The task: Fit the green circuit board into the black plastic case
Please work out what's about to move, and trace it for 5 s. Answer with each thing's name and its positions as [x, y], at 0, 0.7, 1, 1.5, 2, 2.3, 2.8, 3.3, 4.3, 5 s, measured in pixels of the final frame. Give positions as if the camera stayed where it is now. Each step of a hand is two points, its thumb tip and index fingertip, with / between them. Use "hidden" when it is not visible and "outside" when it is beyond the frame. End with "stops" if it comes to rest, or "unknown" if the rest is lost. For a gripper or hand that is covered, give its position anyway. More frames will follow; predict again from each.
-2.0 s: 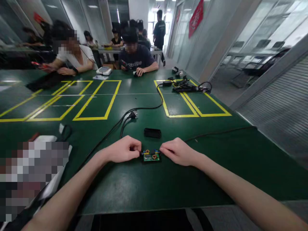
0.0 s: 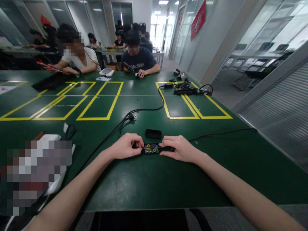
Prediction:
black plastic case lid: [154, 134] [153, 133] [153, 135] [151, 134] [152, 135] [151, 136] [151, 135] [151, 135] [155, 143] [154, 144]
left hand: [140, 150]/[142, 150] [143, 147]/[143, 149] [142, 141]/[147, 140] [144, 141]/[147, 140] [143, 139]/[143, 139] [144, 140]/[140, 138] [143, 140]/[143, 133] [143, 139]/[145, 133] [148, 145]/[148, 143] [147, 149]/[150, 145]
right hand: [160, 154]/[161, 150] [161, 141]/[158, 140] [161, 138]/[157, 135] [161, 138]/[157, 139] [161, 139]/[159, 138] [160, 139]/[160, 134] [161, 138]/[156, 130] [160, 137]/[155, 132] [159, 140]/[155, 139] [158, 148]/[151, 141]

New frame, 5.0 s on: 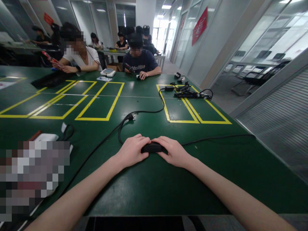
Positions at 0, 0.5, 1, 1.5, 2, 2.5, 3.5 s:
black plastic case base: [153, 150] [153, 153] [154, 154] [154, 155] [153, 154] [155, 155] [229, 113]
black plastic case lid: [153, 146] [153, 149] [154, 150] [154, 151] [153, 150] [155, 152] [229, 110]
left hand: [145, 152]/[149, 147] [149, 154]/[148, 151] [152, 157]/[152, 150] [153, 157]/[154, 150] [153, 158]/[154, 145] [153, 157]/[151, 150] [151, 151]/[155, 146]
right hand: [156, 151]/[150, 144] [154, 157]/[152, 149] [154, 157]/[153, 151] [155, 157]/[152, 149] [155, 155]/[153, 149] [156, 160]/[160, 154] [226, 115]/[232, 115]

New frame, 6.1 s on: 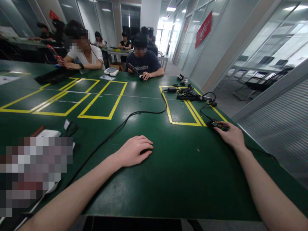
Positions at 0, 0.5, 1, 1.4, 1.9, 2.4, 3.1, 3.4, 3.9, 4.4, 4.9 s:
green circuit board with black cable: [220, 125] [175, 136] [156, 153] [155, 152] [153, 150] [154, 146] [152, 157] [153, 152] stops
black plastic case base: [214, 127] [172, 141] [155, 164] [155, 164] [155, 164] [155, 164] [155, 164] [153, 156] stops
black plastic case lid: hidden [170, 130] [162, 134] [153, 138] stops
left hand: [151, 151]/[154, 151] [152, 153]/[158, 143] [150, 159]/[151, 151] [151, 166]/[154, 147] [150, 154]/[150, 145] [145, 145]/[145, 145] [145, 156]/[146, 156] [144, 150]/[145, 152] [144, 149]/[144, 150] [146, 150]/[146, 152] [146, 147]/[143, 152]
right hand: [213, 126]/[216, 124] [174, 140]/[171, 133] [156, 160]/[151, 150] [154, 158]/[151, 147] [154, 154]/[152, 147] [162, 146]/[161, 144] [161, 157]/[160, 157] [162, 152]/[160, 152] [163, 150]/[160, 150] [162, 156]/[161, 150] [159, 154]/[162, 153]

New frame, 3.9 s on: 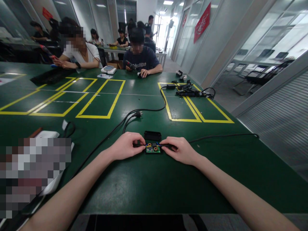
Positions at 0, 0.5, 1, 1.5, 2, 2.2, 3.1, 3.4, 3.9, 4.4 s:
black plastic case lid: [153, 136] [153, 136] [153, 136] [153, 137] [153, 137] [153, 137] [154, 142] [154, 144] stops
left hand: [144, 147]/[144, 148] [146, 148]/[146, 150] [146, 145]/[143, 150] [145, 142]/[150, 134] [145, 140]/[149, 130] [145, 138]/[148, 131] [145, 131]/[147, 139] [146, 133]/[148, 141] [147, 136]/[148, 143] [151, 154]/[152, 144]
right hand: [163, 148]/[160, 147] [162, 153]/[161, 148] [159, 152]/[162, 151] [161, 142]/[156, 141] [162, 140]/[158, 139] [162, 140]/[157, 136] [165, 140]/[159, 138] [165, 142]/[159, 141] [160, 148]/[157, 142] [160, 150]/[157, 144]

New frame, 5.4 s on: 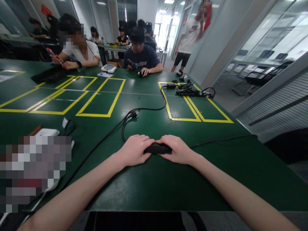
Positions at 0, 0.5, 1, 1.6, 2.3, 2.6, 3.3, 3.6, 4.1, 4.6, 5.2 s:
black plastic case base: [155, 151] [156, 151] [156, 151] [155, 151] [152, 148] [151, 150] [162, 147] [175, 130] [228, 104] [223, 123] [219, 125]
black plastic case lid: [155, 147] [156, 147] [157, 148] [155, 147] [153, 144] [151, 147] [162, 144] [175, 126] [228, 100] [224, 120] [222, 117]
left hand: [149, 152]/[154, 145] [152, 153]/[154, 147] [155, 154]/[152, 148] [157, 155]/[155, 144] [155, 151]/[149, 145] [155, 153]/[147, 152] [154, 146]/[151, 141] [147, 135]/[150, 127] [151, 143]/[155, 139] [151, 144]/[155, 143] [151, 145]/[154, 146]
right hand: [158, 153]/[157, 147] [157, 153]/[156, 146] [156, 155]/[158, 150] [159, 152]/[156, 144] [159, 150]/[157, 145] [159, 154]/[150, 146] [162, 152]/[154, 140] [173, 133]/[170, 121] [222, 104]/[226, 99] [217, 122]/[221, 118] [226, 121]/[228, 119]

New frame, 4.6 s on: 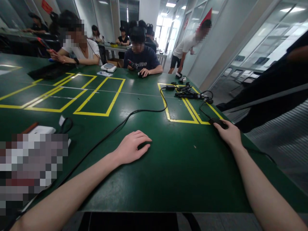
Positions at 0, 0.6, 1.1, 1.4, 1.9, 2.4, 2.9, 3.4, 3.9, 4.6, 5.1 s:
green circuit board with black cable: hidden [219, 125] [221, 123] [223, 122] [209, 124] [165, 144] [154, 147] [155, 145] [153, 147] [150, 142] [151, 140]
black plastic case base: [220, 126] [216, 127] [214, 125] [213, 124] [204, 125] [163, 149] [155, 159] [155, 159] [155, 159] [152, 159] [151, 157]
black plastic case lid: [220, 123] [219, 120] hidden hidden hidden hidden hidden [152, 133] stops
left hand: [149, 145]/[152, 144] [149, 146]/[152, 146] [149, 147]/[151, 148] [149, 147]/[151, 148] [148, 145]/[150, 147] [146, 141]/[150, 135] [150, 154]/[147, 145] [148, 155]/[151, 138] [146, 155]/[151, 134] [142, 150]/[145, 137] [140, 151]/[144, 139]
right hand: [214, 124]/[218, 121] [223, 124]/[225, 122] unknown

